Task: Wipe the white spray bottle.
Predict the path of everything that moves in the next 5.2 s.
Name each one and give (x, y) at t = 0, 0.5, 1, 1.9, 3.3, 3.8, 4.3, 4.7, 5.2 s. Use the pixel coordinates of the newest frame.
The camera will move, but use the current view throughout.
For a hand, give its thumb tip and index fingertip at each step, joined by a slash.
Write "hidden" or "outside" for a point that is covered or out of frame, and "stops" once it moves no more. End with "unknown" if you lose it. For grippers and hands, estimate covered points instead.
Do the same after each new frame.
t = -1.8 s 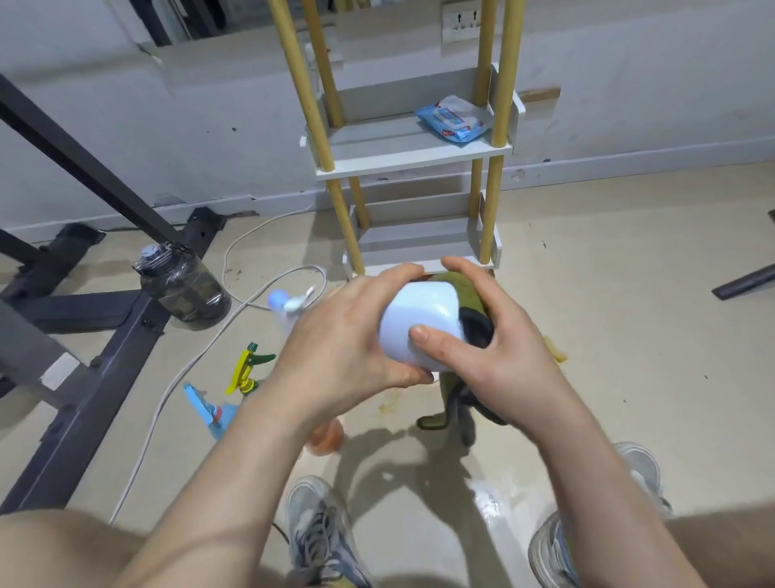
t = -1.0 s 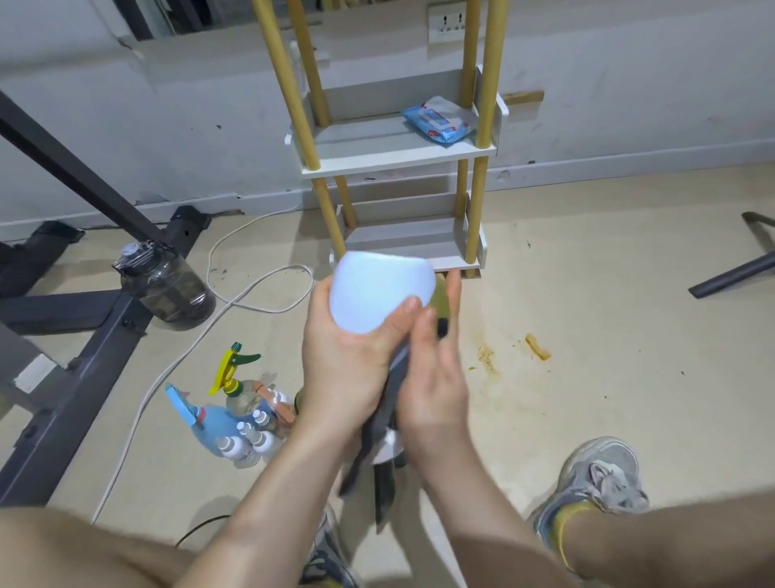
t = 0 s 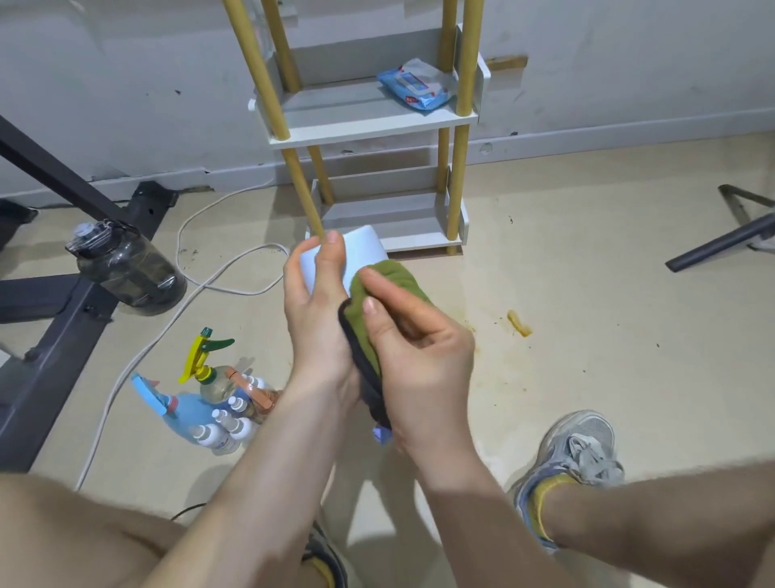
pale lavender-blue spray bottle: (354, 264) (363, 287) (370, 269) (342, 288) (300, 284) (268, 303) (249, 320) (243, 331) (242, 330)
green and grey cloth: (375, 321) (398, 350) (387, 302) (387, 403) (311, 393) (325, 347) (331, 367) (338, 368) (410, 337)
left hand: (339, 231)/(338, 244) (393, 259)/(379, 254) (376, 238)/(365, 232) (277, 262)/(282, 213) (316, 300)/(304, 296) (176, 244)/(171, 269) (231, 288)/(219, 291) (226, 313)/(206, 312) (335, 298)/(346, 296)
right hand: (364, 301)/(365, 278) (412, 263)/(422, 233) (396, 286)/(401, 258) (425, 270)/(419, 294) (324, 270)/(326, 266) (312, 270)/(304, 278) (340, 346)/(322, 347) (349, 338)/(332, 349) (444, 291)/(421, 304)

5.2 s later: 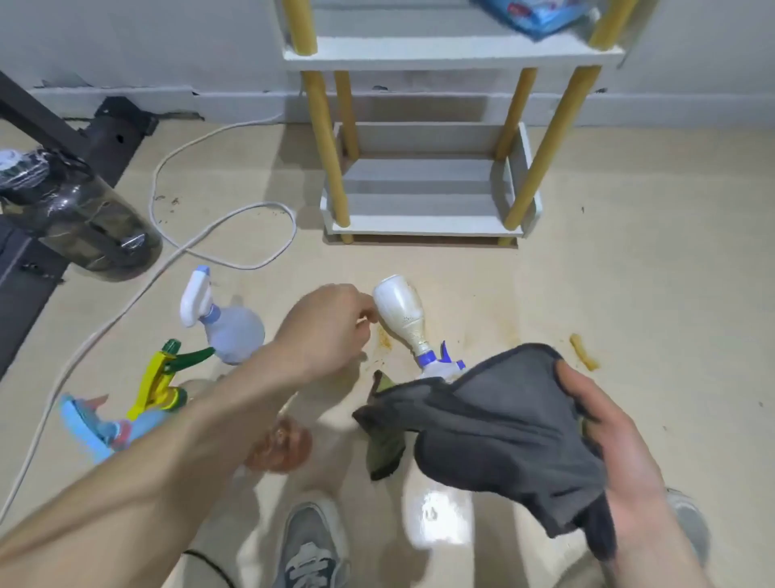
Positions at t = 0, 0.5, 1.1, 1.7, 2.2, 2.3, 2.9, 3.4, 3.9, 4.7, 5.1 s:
white spray bottle with blue trigger: (404, 315) (398, 325) (406, 351) (435, 280) (452, 242) (457, 236) (447, 275) (408, 310) (502, 308) (507, 278) (443, 310)
green and grey cloth: (503, 436) (469, 403) (444, 385) (453, 368) (590, 518) outside outside outside outside outside outside
left hand: (365, 317)/(380, 312) (388, 314)/(399, 270) (418, 367)/(394, 358) (469, 325)/(419, 254) unknown
right hand: (561, 358)/(532, 388) (512, 382)/(487, 377) (445, 352)/(426, 349) (473, 249)/(455, 241) outside/(664, 117) unknown

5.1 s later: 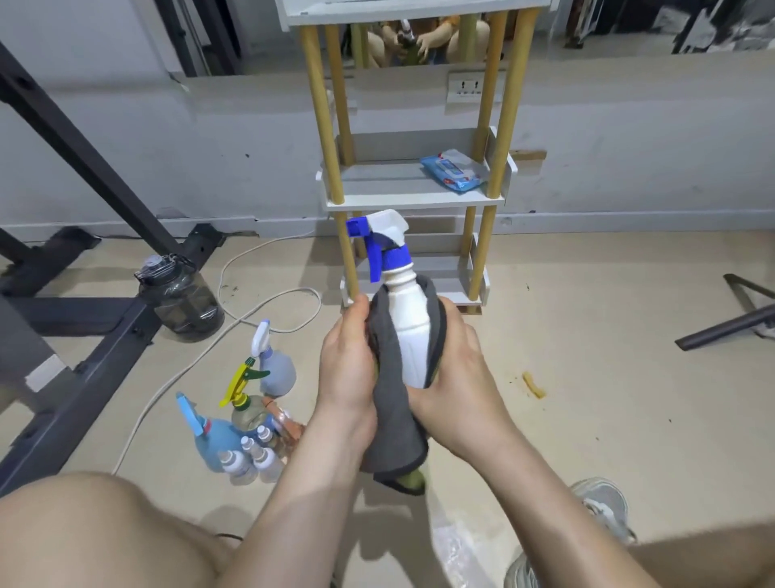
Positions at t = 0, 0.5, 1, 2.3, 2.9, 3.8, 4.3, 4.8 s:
white spray bottle with blue trigger: (411, 327) (407, 333) (436, 338) (480, 344) (465, 341) (449, 350) (495, 314) (466, 341)
green and grey cloth: (395, 406) (406, 398) (417, 409) (447, 452) (413, 440) (433, 435) (428, 371) (449, 397)
left hand: (372, 301)/(397, 308) (416, 303)/(416, 301) (439, 313)/(439, 322) (487, 376)/(485, 372) (470, 378)/(466, 359) (417, 338)/(434, 312) (373, 290)/(389, 288) (430, 308)/(430, 327)
right hand: (383, 373)/(422, 295) (410, 403)/(407, 292) (393, 409)/(414, 320) (465, 326)/(452, 320) (447, 330)/(439, 305) (428, 344)/(414, 340) (481, 297)/(467, 318) (441, 362)/(439, 375)

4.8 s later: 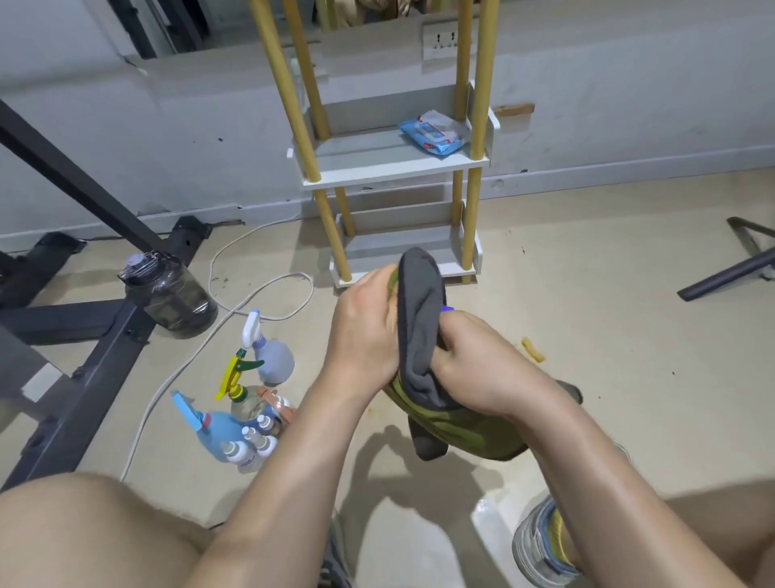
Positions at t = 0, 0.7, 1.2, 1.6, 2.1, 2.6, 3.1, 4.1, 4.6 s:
white spray bottle with blue trigger: (446, 315) (422, 313) (467, 285) (459, 296) (506, 302) (465, 355) (478, 332) (459, 317) (375, 312)
green and grey cloth: (430, 376) (416, 379) (416, 368) (459, 382) (400, 403) (458, 470) (426, 320) (451, 432) (415, 392)
left hand: (405, 284)/(404, 304) (381, 291)/(393, 292) (340, 291)/(358, 298) (422, 327)/(436, 342) (426, 317)/(422, 343) (446, 296)/(463, 334) (425, 313)/(438, 299) (500, 353)/(440, 308) (401, 289)/(405, 305)
right hand: (422, 339)/(420, 353) (404, 323)/(410, 332) (445, 271)/(438, 287) (435, 276)/(432, 291) (578, 213)/(548, 235) (535, 236)/(484, 263) (535, 288)/(482, 295) (489, 234)/(441, 269) (427, 355)/(419, 346)

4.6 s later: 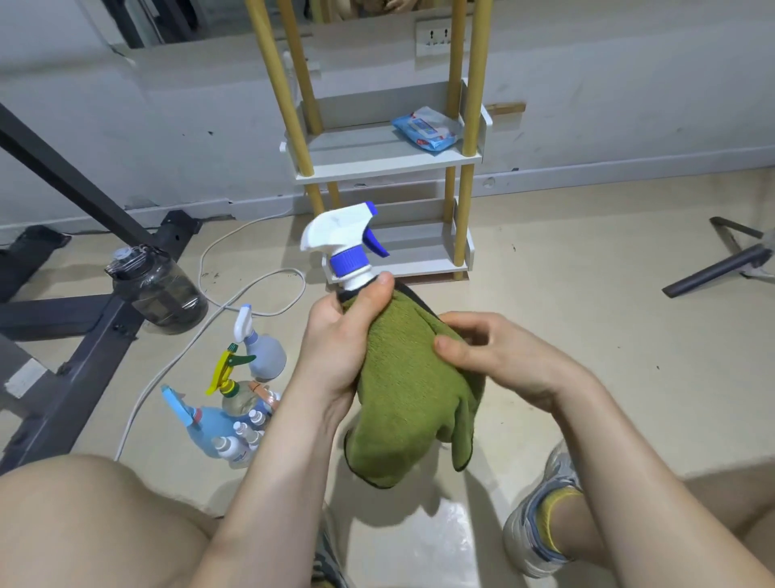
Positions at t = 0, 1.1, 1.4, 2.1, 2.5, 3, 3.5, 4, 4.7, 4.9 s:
white spray bottle with blue trigger: (369, 303) (351, 287) (370, 297) (447, 323) (460, 359) (468, 339) (464, 324) (440, 329) (452, 333) (407, 311)
green and grey cloth: (409, 382) (388, 369) (406, 339) (442, 411) (363, 439) (454, 389) (393, 402) (407, 440) (412, 440) (403, 434)
left hand: (395, 279)/(399, 296) (332, 247)/(360, 284) (427, 316)/(385, 293) (436, 349)/(424, 315) (392, 320)/(383, 343) (446, 311)/(441, 303) (434, 316)/(432, 316) (410, 315)/(419, 321) (482, 370)/(450, 263) (442, 334)/(405, 282)
right hand: (421, 345)/(413, 338) (371, 395)/(397, 306) (407, 366)/(402, 310) (459, 237)/(438, 276) (453, 220)/(449, 258) (511, 244)/(480, 277) (499, 236)/(473, 263) (492, 209)/(459, 251) (456, 215)/(442, 254) (408, 249)/(400, 235)

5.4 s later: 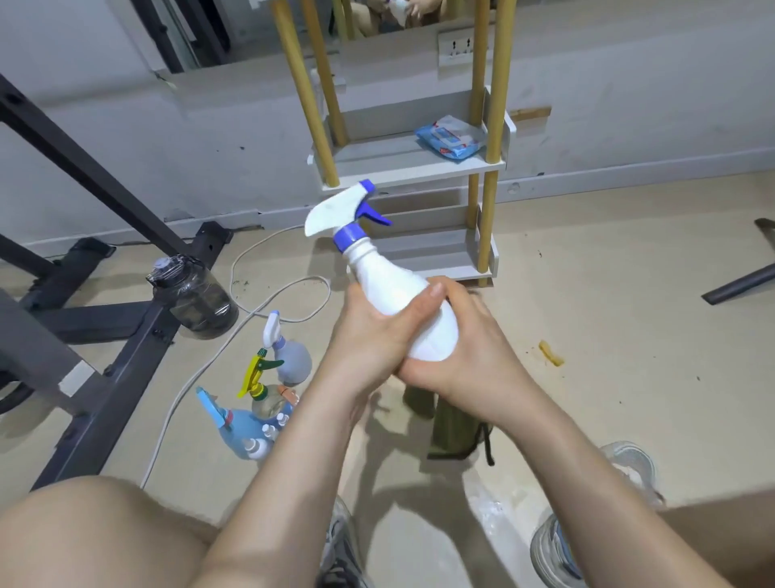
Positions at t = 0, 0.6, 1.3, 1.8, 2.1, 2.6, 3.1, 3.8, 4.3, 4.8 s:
white spray bottle with blue trigger: (402, 298) (426, 347) (407, 308) (417, 335) (445, 362) (447, 369) (429, 405) (417, 403) (413, 359) (368, 303)
green and grey cloth: (454, 424) (459, 447) (432, 422) (469, 382) (542, 307) (524, 369) (505, 366) (483, 352) (450, 325) (430, 400)
left hand: (437, 278)/(398, 280) (422, 288)/(432, 294) (356, 260)/(375, 271) (427, 298)/(412, 306) (470, 338)/(448, 329) (467, 349)/(454, 338) (462, 373)/(456, 364) (438, 369)/(437, 361) (404, 315)/(409, 321) (361, 272)/(354, 272)
right hand: (388, 365)/(414, 283) (431, 282)/(415, 276) (455, 295)/(445, 299) (504, 271)/(496, 254) (402, 227)/(392, 232) (510, 160)/(482, 209) (448, 291)/(437, 284) (493, 245)/(479, 253) (465, 264)/(457, 273) (427, 320)/(438, 332)

